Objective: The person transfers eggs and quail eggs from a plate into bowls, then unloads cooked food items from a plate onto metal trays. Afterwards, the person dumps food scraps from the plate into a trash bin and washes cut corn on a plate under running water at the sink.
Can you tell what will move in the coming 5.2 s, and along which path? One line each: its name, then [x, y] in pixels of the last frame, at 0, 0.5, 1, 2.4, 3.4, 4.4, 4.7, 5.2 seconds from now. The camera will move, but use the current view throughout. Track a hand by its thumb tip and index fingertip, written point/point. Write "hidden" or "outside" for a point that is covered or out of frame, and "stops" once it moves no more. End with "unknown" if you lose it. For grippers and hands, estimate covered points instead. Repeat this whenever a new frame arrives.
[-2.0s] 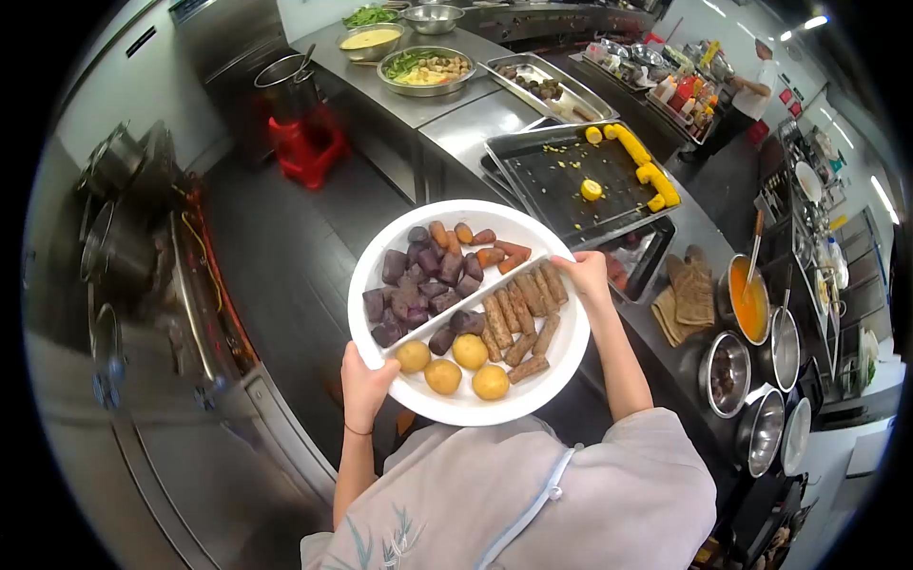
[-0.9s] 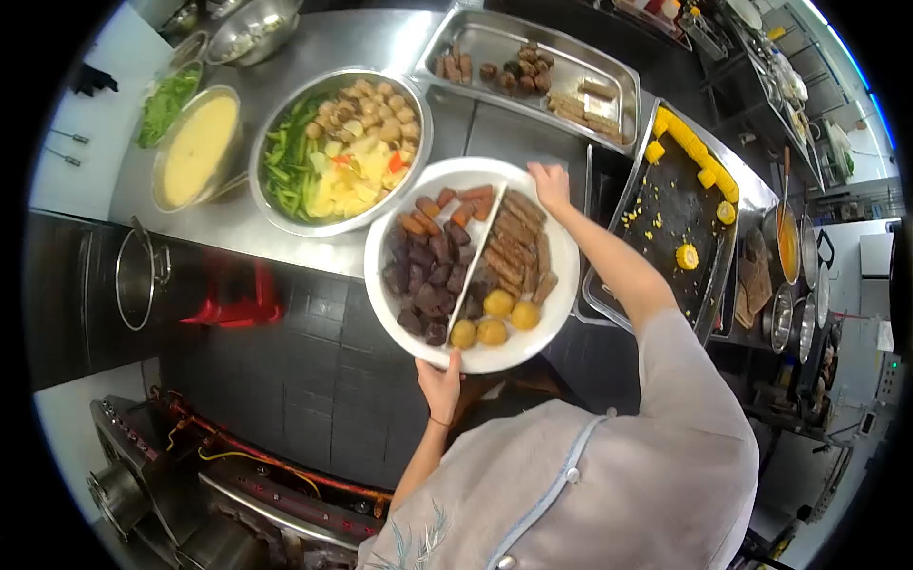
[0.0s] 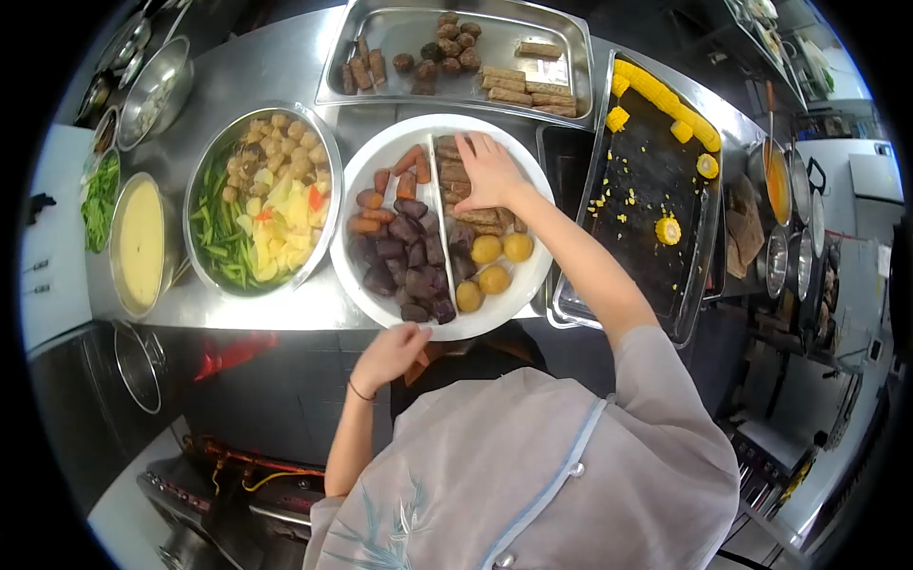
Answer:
handful of brown yam sticks: [454, 160] [448, 164] [438, 183] [537, 71] [531, 53] stops
handful of brown yam sticks: [499, 221] [499, 221] [499, 221] [499, 221] [491, 207] [487, 202] [519, 98] [541, 93]
handful of brown yam sticks: [471, 212] [471, 212] [471, 212] [471, 212] [456, 203] [458, 172] [464, 128] [547, 60]
left hand: [429, 329]/[422, 346] [422, 192]/[407, 182] [428, 208]/[431, 143] [435, 205]/[458, 154] [428, 222]/[450, 171] [435, 182]/[447, 152] [447, 147]/[448, 113] [548, 94]/[524, 41]
right hand: [461, 203]/[463, 134] [451, 199]/[462, 144] [462, 205]/[442, 157] [510, 82]/[514, 70] [478, 189]/[486, 167] [499, 211]/[490, 203] [531, 109]/[529, 86] [574, 177]/[576, 165]

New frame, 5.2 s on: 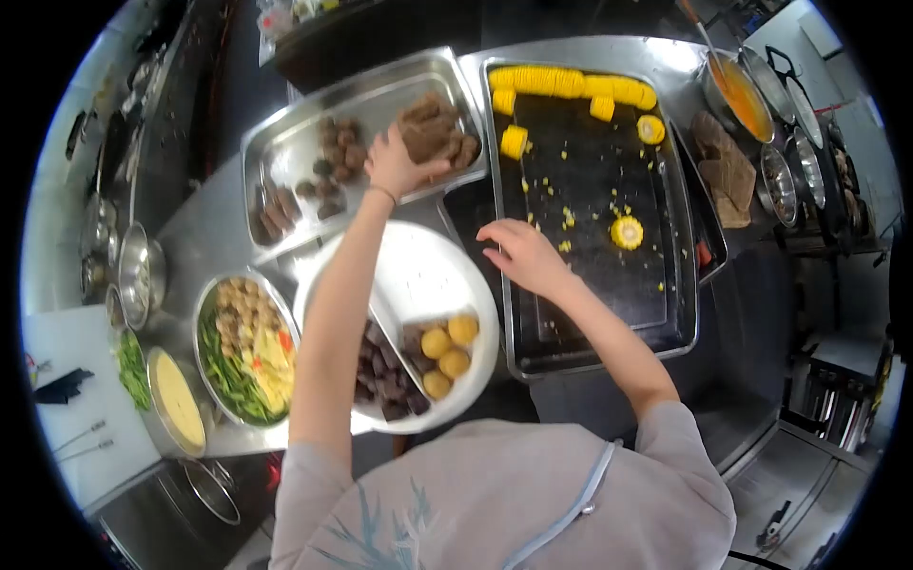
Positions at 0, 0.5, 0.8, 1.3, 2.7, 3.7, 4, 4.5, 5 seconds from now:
handful of brown yam sticks: [425, 133] [406, 148] stops
three round yellow buns: [451, 345] [451, 345] [451, 345] [451, 345] [437, 329] [338, 186] [328, 171] [345, 185] [345, 185]
round yellow bun: [437, 383] [437, 383] [437, 383] [437, 383] [437, 383] [432, 378] [433, 383] [348, 240] [312, 194]
left hand: [444, 166]/[398, 124] [409, 364]/[402, 331] [381, 373]/[357, 344] [351, 395]/[333, 383] [405, 356]/[387, 325] [436, 380]/[431, 370] [442, 390]/[429, 373] [356, 239]/[347, 248] [361, 313]/[357, 294]
right hand: [489, 250]/[485, 238] [429, 322]/[426, 314] [428, 331]/[426, 319] [405, 158]/[414, 129] [449, 352]/[419, 310] [329, 155]/[326, 176] [343, 142]/[349, 163] [472, 255]/[458, 262] [618, 347]/[637, 341]

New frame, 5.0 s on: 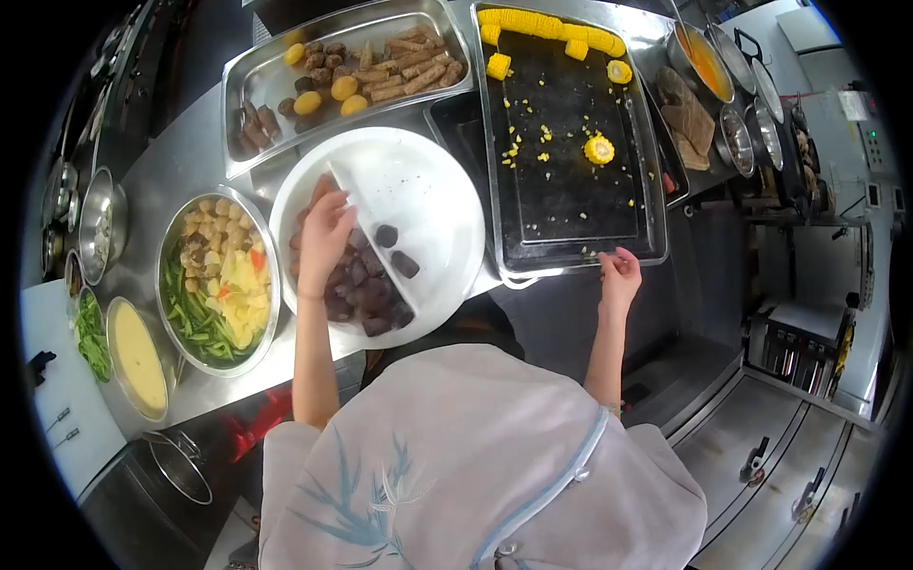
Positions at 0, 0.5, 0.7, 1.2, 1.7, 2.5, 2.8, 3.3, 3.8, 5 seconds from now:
baking tray with corn pieces: [566, 140] [566, 140] [566, 140] [567, 142] [560, 142] [542, 130] [469, 86] [367, 85] [373, 77] [369, 90]
left hand: [351, 207]/[346, 192] [276, 302]/[275, 294] [287, 297]/[286, 287] [384, 228]/[385, 217] [476, 100]/[470, 106] [463, 98]/[461, 86] [368, 84]/[363, 73] [285, 133]/[280, 132] [265, 140]/[272, 154] [299, 243]/[293, 211]
right hand: [600, 251]/[616, 247] [564, 254]/[577, 255] [565, 254]/[580, 250] [582, 260]/[595, 254] [588, 265]/[595, 258] [604, 255]/[609, 237] [574, 178]/[576, 160] [490, 113]/[484, 103] [546, 137]/[550, 130] [325, 214]/[300, 201]

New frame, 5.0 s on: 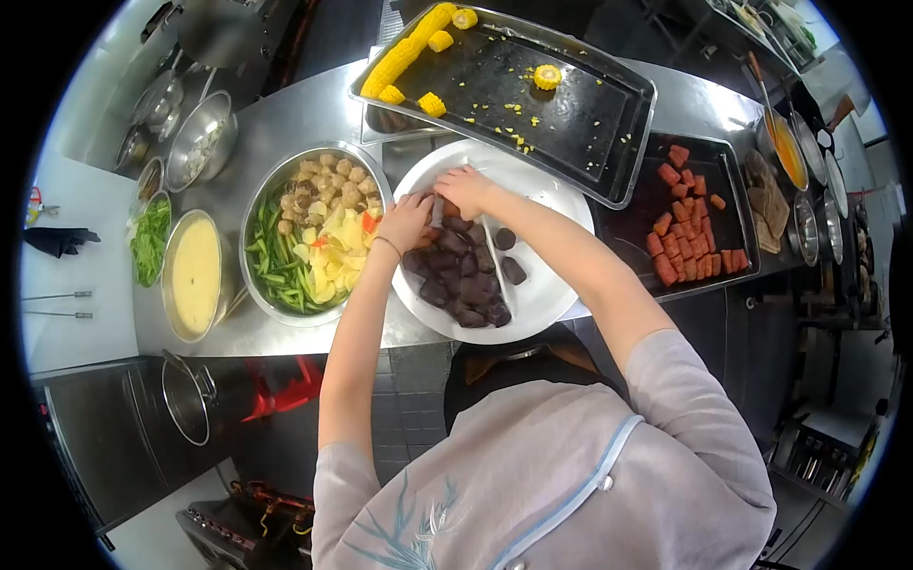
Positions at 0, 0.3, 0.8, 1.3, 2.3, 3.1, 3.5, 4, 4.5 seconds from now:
two purple sweet potato chunks: [509, 255] [509, 255] [515, 260] [514, 259] [578, 250] [634, 270] [626, 276] [615, 283] [615, 283]
purple sweet potato chunk: hidden hidden hidden [473, 286] [480, 273] [531, 279] stops
left hand: [430, 227]/[434, 194] [439, 216]/[432, 187] [463, 270]/[451, 239] [482, 302]/[468, 270] [504, 278]/[486, 262] [543, 292]/[538, 263] [489, 277]/[478, 258] [478, 321]/[462, 296] [475, 310]/[460, 253]
right hand: [463, 209]/[440, 189] [460, 202]/[452, 183] [515, 280]/[511, 241] [520, 284]/[504, 251] [590, 242]/[574, 238] [625, 276]/[637, 252] [587, 257]/[584, 247] [490, 316]/[479, 283] [484, 313]/[474, 288]

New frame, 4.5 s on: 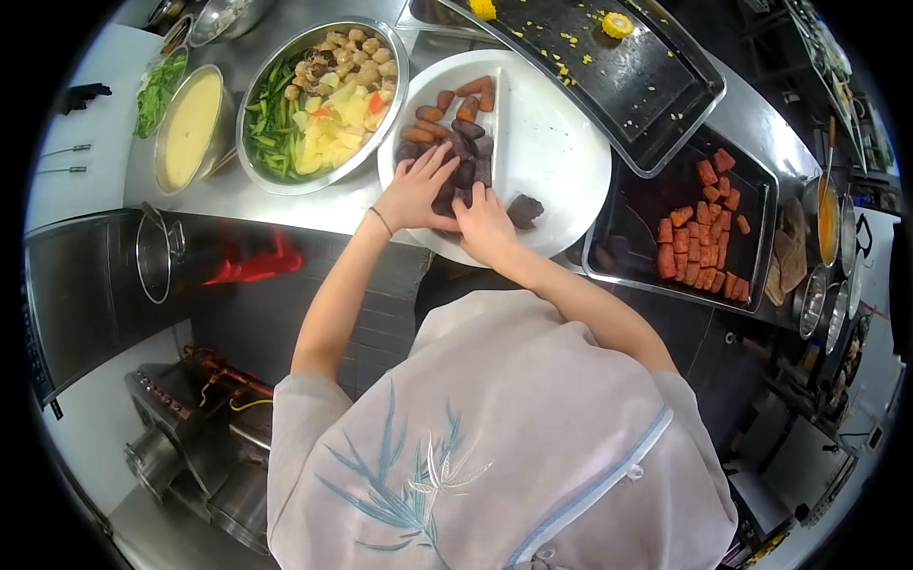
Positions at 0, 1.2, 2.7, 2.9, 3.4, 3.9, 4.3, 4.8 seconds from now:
handful of purple sweet potato chunks: [468, 142] [468, 142] [459, 150] [456, 160] [456, 157] [605, 224] [640, 225] [643, 221]
handful of purple sweet potato chunks: hidden hidden hidden hidden hidden [475, 173] [475, 173] [467, 200]
handful of purple sweet potato chunks: hidden hidden hidden hidden hidden [473, 211] [473, 211] [448, 213]
left hand: [455, 223]/[460, 159] [444, 229]/[452, 187] [478, 232]/[469, 197] [478, 231]/[469, 188] [476, 235]/[471, 194] [480, 230]/[469, 195] [463, 234]/[467, 196] [436, 221]/[458, 187]
right hand: [465, 230]/[463, 201] [471, 238]/[455, 210] [451, 151]/[461, 115] [448, 160]/[456, 118] [450, 159]/[450, 122] [599, 210]/[599, 194] [634, 228]/[655, 214] [484, 226]/[450, 166]

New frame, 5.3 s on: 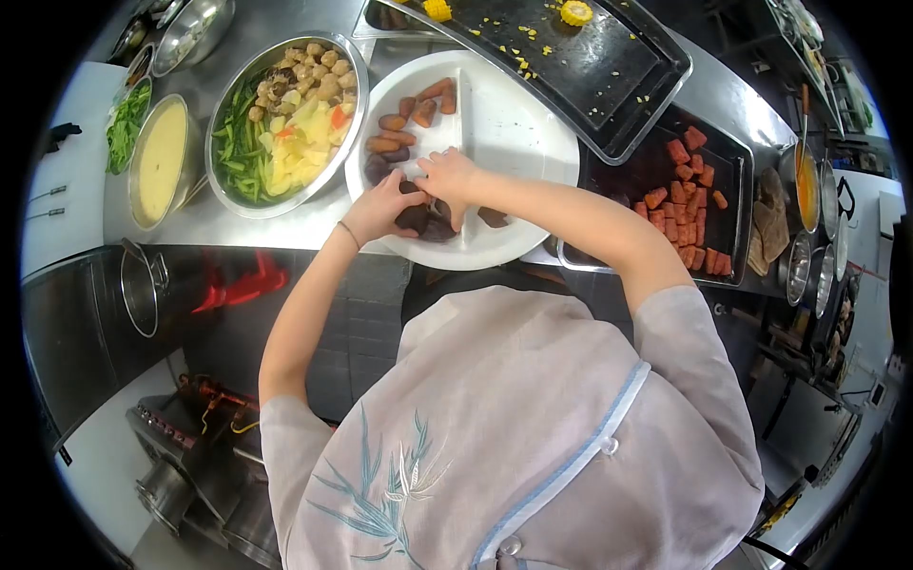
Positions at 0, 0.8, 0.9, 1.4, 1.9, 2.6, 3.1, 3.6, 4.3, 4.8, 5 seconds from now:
purple sweet potato chunk: [494, 217] [494, 217] [494, 217] [494, 217] [494, 217] [494, 217] [495, 215] [505, 212] [521, 208] [521, 208] hidden
handful of purple sweet potato chunks: [432, 199] [446, 153] [495, 158] [593, 201] [593, 197] [593, 197] [593, 197] hidden hidden hidden hidden
handful of purple sweet potato chunks: [421, 222] [435, 222] [437, 222] [439, 221] [549, 205] [580, 219] [599, 227] hidden hidden hidden hidden
few purple sweet potato chunks: hidden [383, 171] [383, 171] [383, 171] [383, 171] [388, 169] [387, 180] [408, 210] [438, 223] [594, 191] [598, 204]
purple sweet potato chunk: hidden hidden hidden hidden hidden [410, 152] [410, 152] [401, 158] [566, 175] [633, 202] [618, 194]
left hand: [410, 231]/[429, 199] [424, 235]/[436, 205] [425, 235]/[435, 208] [430, 234]/[435, 207] [555, 227]/[553, 197] [407, 171]/[379, 144] [411, 175]/[383, 150] [422, 203]/[400, 188] [447, 232]/[439, 210] [597, 207]/[592, 173] [574, 211]/[572, 176]
right hand: [460, 221]/[428, 183] [458, 179]/[447, 126] [493, 186]/[501, 133] [595, 213]/[613, 177] [646, 222]/[648, 213] [586, 205]/[593, 187] [497, 225]/[498, 203] [417, 167]/[411, 158] [562, 184]/[572, 167] [630, 194]/[639, 189] [634, 196]/[633, 189]

